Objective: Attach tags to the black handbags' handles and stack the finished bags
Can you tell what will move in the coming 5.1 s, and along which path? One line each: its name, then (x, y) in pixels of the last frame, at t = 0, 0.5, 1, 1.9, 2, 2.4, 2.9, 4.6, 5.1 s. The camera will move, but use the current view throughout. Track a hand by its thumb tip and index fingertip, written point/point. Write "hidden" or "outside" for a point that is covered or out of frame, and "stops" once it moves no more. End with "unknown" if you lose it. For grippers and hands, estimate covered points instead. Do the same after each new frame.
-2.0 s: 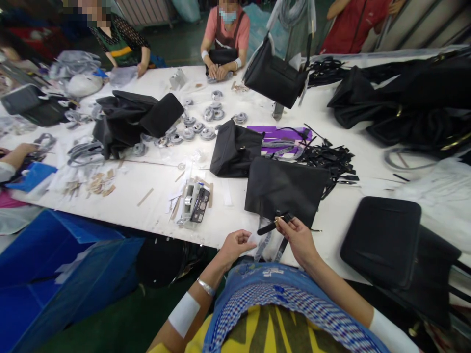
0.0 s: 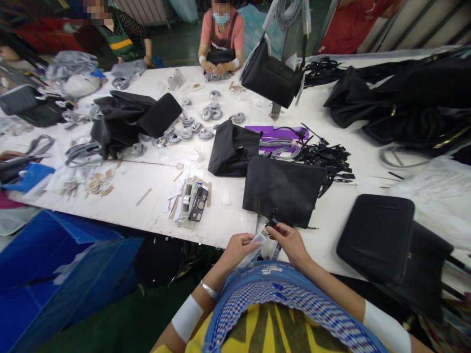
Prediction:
black handbag with wrapped handles: (283, 190) (283, 190) (283, 190) (283, 190) (283, 190) (283, 190) (283, 190) (294, 187) (297, 208)
black tag strap with gold buckle: (269, 227) (267, 229) (266, 230) (272, 223) (272, 222) (273, 217) (273, 218) hidden hidden
white paper strip: (257, 240) (258, 239) (258, 238) (262, 232) (263, 231) (266, 224) (272, 221) hidden hidden
left hand: (262, 244)/(262, 240) (262, 242)/(262, 240) (264, 239)/(265, 238) (269, 231)/(269, 232) (269, 231)/(270, 233) (271, 223)/(271, 227) (275, 210)/(274, 217) (273, 176)/(273, 185) (238, 176)/(241, 176)
right hand: (269, 228)/(268, 233) (273, 223)/(266, 225) (268, 228)/(266, 234) (278, 217)/(275, 216) (277, 217)/(274, 216) (277, 214)/(271, 218) (273, 221)/(268, 215) (315, 188)/(303, 175) unknown

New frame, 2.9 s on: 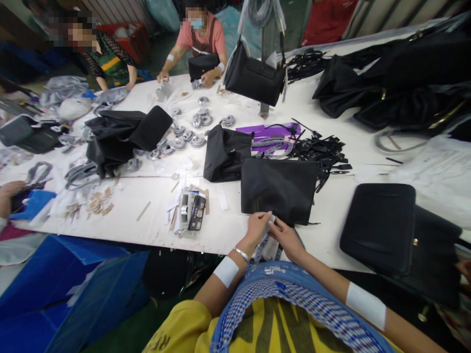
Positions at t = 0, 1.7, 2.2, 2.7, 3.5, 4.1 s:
black handbag with wrapped handles: (280, 189) (286, 188) (293, 208) (298, 223) (276, 209) (266, 216)
left hand: (272, 212)/(273, 219) (254, 185)/(257, 193) (231, 181)/(234, 181) (259, 212)/(256, 200) (246, 200)/(242, 203) (229, 198)/(227, 195)
right hand: (270, 224)/(266, 217) (308, 185)/(295, 174) unknown

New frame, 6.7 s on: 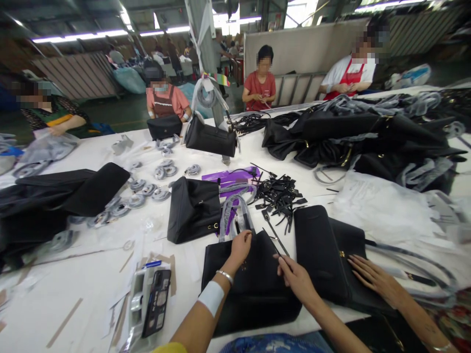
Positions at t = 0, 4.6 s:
black tag strap with gold buckle: (278, 257) (249, 240)
left hand: (250, 236)/(253, 234) (246, 235)/(245, 241)

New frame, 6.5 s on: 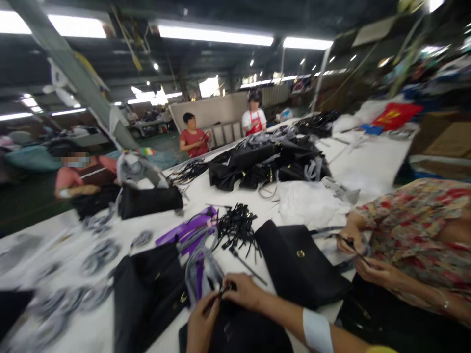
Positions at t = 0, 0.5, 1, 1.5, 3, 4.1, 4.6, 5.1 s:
black tag strap with gold buckle: (222, 291) (219, 291) (217, 294) (218, 297) (231, 322) (229, 330) (224, 327) (219, 324)
right hand: (224, 296)/(223, 289) (225, 291)/(221, 287) (224, 290)/(218, 292) (220, 296)/(219, 293) (229, 320)/(231, 324) (228, 327)/(229, 322) unknown

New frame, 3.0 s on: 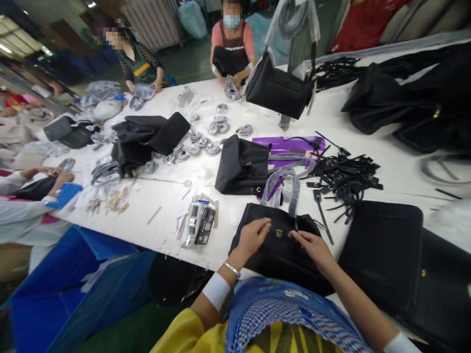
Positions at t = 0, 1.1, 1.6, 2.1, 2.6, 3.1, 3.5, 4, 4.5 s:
black tag strap with gold buckle: (294, 233) (288, 235) (286, 230) (284, 226) (290, 228) (297, 228) (294, 231) stops
white paper strip: hidden hidden (194, 183) (215, 184) (267, 235) (276, 243) (275, 244) (271, 249) (275, 250)
left hand: (266, 226)/(269, 221) (220, 194)/(220, 193) (195, 182)/(191, 180) (215, 185)/(216, 190) (272, 237)/(268, 237) (281, 245)/(277, 243) (282, 245)/(277, 243) (281, 242)/(280, 240) (289, 243)/(287, 240)

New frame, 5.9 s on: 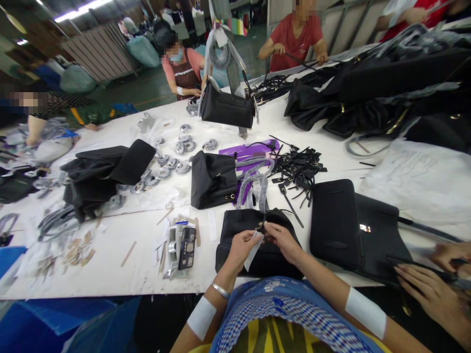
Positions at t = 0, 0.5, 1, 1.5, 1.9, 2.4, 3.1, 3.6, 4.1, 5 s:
black tag strap with gold buckle: (262, 227) (265, 222) (264, 215) (265, 215) (265, 215) (265, 212) (261, 219) (260, 221) (255, 225) (255, 222)
white paper strip: (253, 250) (256, 243) (257, 236) (258, 232) (258, 228) (260, 225) (258, 219) (258, 221) stops
left hand: (261, 236)/(262, 236) (264, 226)/(265, 229) (264, 218)/(259, 215) (264, 211)/(263, 213) (265, 206)/(261, 213) (261, 208)/(262, 211) (256, 223)/(260, 220) (256, 223)/(258, 223) (253, 225)/(255, 227) (254, 225)/(258, 222)
right hand: (265, 223)/(261, 225) (265, 218)/(262, 221) (265, 215)/(262, 219) (262, 219)/(260, 221) (263, 218)/(264, 223) (265, 212)/(264, 218) (261, 216)/(261, 218) (257, 222)/(258, 222) (198, 252)/(199, 251) (152, 298)/(156, 298)

